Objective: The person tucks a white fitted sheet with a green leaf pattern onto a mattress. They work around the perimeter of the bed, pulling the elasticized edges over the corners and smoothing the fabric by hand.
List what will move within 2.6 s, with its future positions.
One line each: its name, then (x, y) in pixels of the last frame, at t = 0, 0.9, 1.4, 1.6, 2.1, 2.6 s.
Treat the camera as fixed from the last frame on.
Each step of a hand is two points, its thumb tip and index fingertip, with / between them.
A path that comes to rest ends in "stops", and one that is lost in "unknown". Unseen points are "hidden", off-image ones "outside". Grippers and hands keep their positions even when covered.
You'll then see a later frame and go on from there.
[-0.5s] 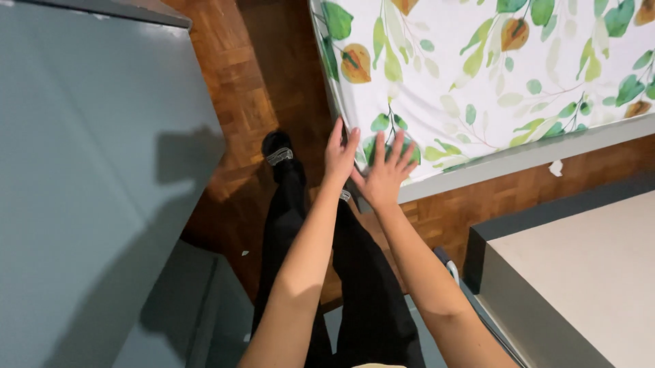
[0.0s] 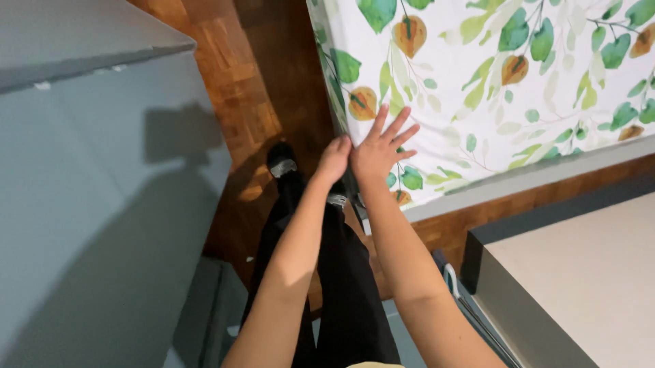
white fitted sheet with green leaf pattern: (481, 92) (485, 31) outside outside outside outside
left hand: (349, 136)/(351, 136) (333, 83)/(336, 89) (318, 53)/(316, 53) (314, 25)/(318, 30) outside/(315, 18) (307, 31)/(318, 29)
right hand: (347, 139)/(386, 105) (343, 138)/(380, 99) (318, 26)/outside (305, 10)/outside (311, 6)/outside outside

